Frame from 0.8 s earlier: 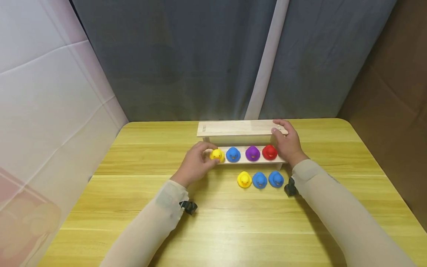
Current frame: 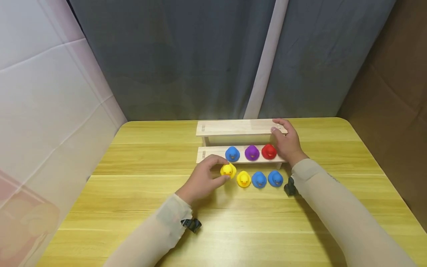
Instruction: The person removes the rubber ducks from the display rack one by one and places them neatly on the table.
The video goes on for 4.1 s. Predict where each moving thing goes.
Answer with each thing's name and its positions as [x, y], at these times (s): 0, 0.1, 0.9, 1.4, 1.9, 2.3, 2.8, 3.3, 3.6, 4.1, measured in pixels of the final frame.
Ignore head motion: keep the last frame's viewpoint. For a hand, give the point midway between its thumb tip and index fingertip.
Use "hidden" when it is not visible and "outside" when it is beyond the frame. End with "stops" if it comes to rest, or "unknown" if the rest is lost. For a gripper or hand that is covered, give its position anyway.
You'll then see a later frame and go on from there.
left hand: [220, 171] [221, 173] [222, 177] [220, 179] [220, 179] [220, 180] [219, 177] [215, 160] [215, 154] [220, 152]

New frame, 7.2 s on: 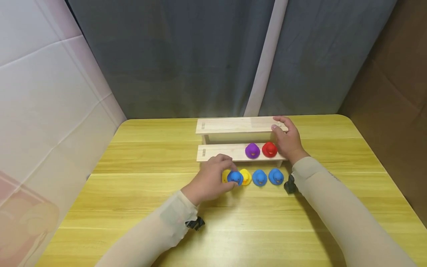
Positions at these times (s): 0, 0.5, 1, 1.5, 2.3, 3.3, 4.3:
blue rubber duck: [235, 178] [236, 184] [236, 189] stops
left hand: [227, 179] [228, 185] [228, 188] [228, 191] [228, 192] [235, 166] [244, 150]

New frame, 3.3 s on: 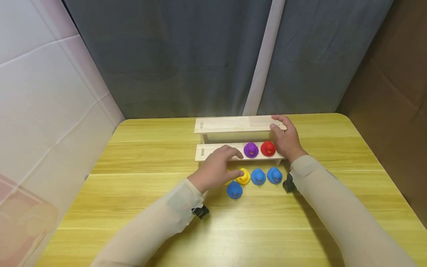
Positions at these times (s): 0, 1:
left hand: [233, 165] [243, 150]

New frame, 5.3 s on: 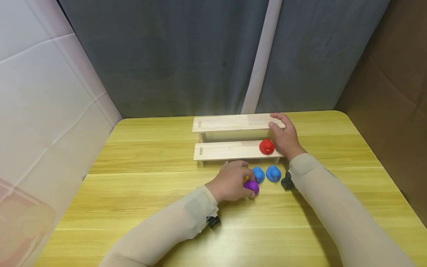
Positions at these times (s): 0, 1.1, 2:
left hand: [245, 189] [244, 189] [254, 158]

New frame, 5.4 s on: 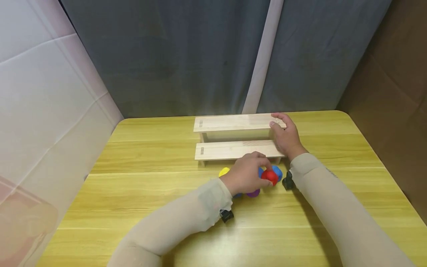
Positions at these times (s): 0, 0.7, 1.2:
red rubber duck: [270, 177] [271, 185] [271, 186]

